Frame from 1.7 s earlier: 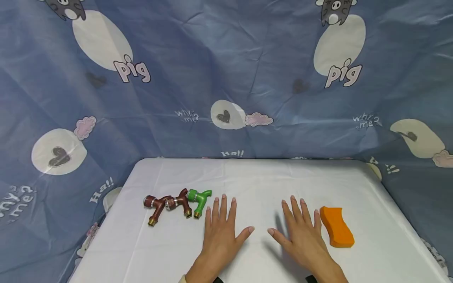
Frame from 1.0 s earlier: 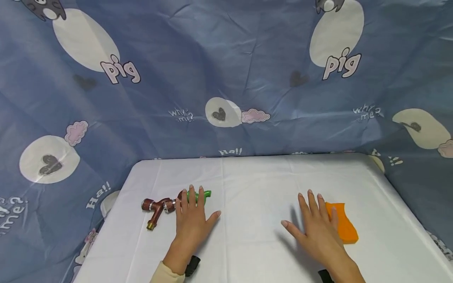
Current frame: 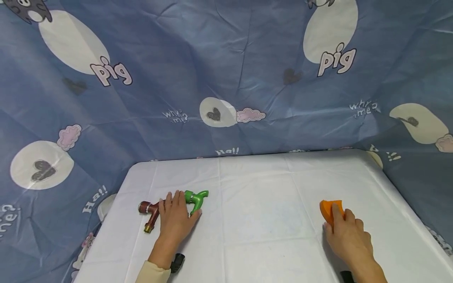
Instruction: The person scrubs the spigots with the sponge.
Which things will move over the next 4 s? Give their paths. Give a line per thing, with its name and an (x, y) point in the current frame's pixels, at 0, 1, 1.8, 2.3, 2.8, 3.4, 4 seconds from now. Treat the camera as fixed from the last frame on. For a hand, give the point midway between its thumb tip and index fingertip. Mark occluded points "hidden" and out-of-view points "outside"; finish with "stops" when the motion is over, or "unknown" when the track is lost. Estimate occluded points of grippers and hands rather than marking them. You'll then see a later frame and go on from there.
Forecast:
green spigot: (197, 200) (217, 198) (245, 198) (243, 212) (246, 197) (243, 222) (248, 216)
orange sponge: (330, 211) (298, 212) (250, 226) (279, 212) (256, 231) (277, 225) (292, 225)
left hand: (186, 201) (214, 196) (240, 209) (239, 208) (240, 209) (245, 211) (244, 213)
right hand: (325, 214) (292, 208) (245, 226) (266, 208) (249, 230) (263, 215) (274, 209)

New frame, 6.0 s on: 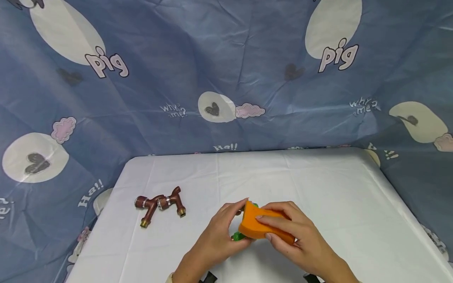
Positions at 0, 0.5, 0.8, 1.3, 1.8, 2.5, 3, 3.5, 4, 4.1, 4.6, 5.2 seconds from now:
green spigot: (239, 235) (248, 228) (252, 226) (243, 230) (239, 229) (248, 218) (249, 222) (247, 226) (246, 229) (246, 229) (245, 229) (243, 230)
orange sponge: (262, 223) (272, 220) (280, 221) (269, 224) (260, 221) (271, 214) (273, 216) (269, 221) stops
right hand: (259, 226) (270, 225) (277, 223) (267, 223) (257, 227) (267, 217) (269, 218) (264, 222) stops

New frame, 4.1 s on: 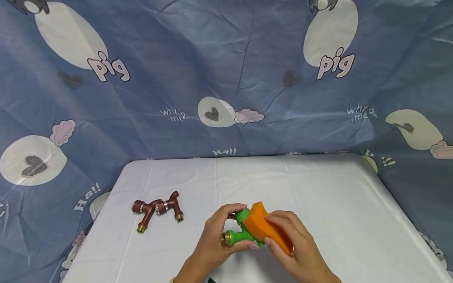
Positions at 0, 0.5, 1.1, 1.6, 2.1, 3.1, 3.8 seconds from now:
green spigot: (245, 234) (243, 234) (241, 234) (236, 237) (238, 234) (231, 220) (231, 221)
orange sponge: (265, 226) (264, 229) (266, 229) (259, 237) (263, 233) (257, 240) (257, 240)
left hand: (246, 225) (244, 225) (245, 226) (247, 230) (242, 226) (235, 212) (235, 214)
right hand: (260, 229) (260, 231) (262, 230) (254, 239) (258, 235) (255, 241) (254, 240)

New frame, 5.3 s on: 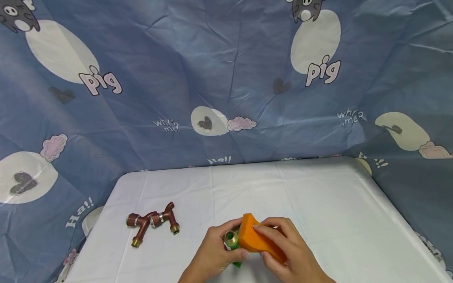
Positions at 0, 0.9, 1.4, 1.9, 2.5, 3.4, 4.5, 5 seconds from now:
green spigot: (234, 241) (234, 237) (226, 240) (231, 235) (235, 232) (233, 232) (231, 223) (235, 222)
orange sponge: (256, 237) (270, 222) (250, 238) (255, 231) (269, 223) (271, 223) (265, 239) (266, 232)
left hand: (245, 230) (244, 231) (240, 229) (239, 231) (240, 231) (237, 228) (229, 221) (231, 222)
right hand: (255, 238) (267, 225) (250, 241) (253, 235) (267, 226) (264, 225) (260, 240) (262, 234)

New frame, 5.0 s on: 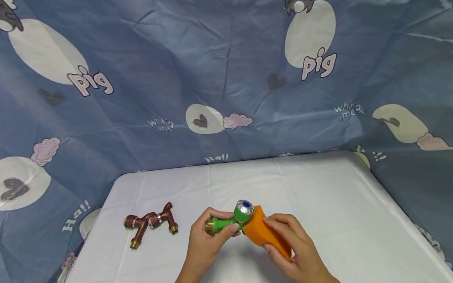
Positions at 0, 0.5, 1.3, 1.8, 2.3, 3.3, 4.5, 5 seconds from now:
green spigot: (232, 222) (228, 217) (242, 214) (249, 208) (249, 216) (250, 215) (246, 216) (257, 208)
orange sponge: (264, 230) (262, 238) (260, 234) (256, 230) (271, 216) (274, 213) (267, 223) (255, 225)
left hand: (228, 222) (223, 215) (231, 213) (234, 214) (240, 217) (241, 220) stops
right hand: (260, 233) (259, 240) (260, 241) (255, 236) (270, 221) (273, 217) (264, 227) (255, 228)

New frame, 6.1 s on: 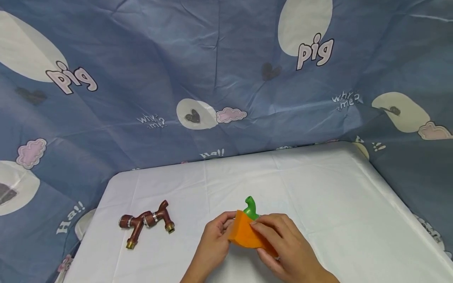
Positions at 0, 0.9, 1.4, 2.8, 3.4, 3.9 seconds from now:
green spigot: (251, 211) (247, 203) (255, 201) (265, 198) stops
orange sponge: (248, 233) (274, 213) (278, 212) (279, 215) stops
left hand: (237, 217) (241, 204) (244, 201) (265, 204) (170, 206) (150, 224)
right hand: (251, 234) (270, 214) (277, 215) (278, 217) (279, 218) (277, 221)

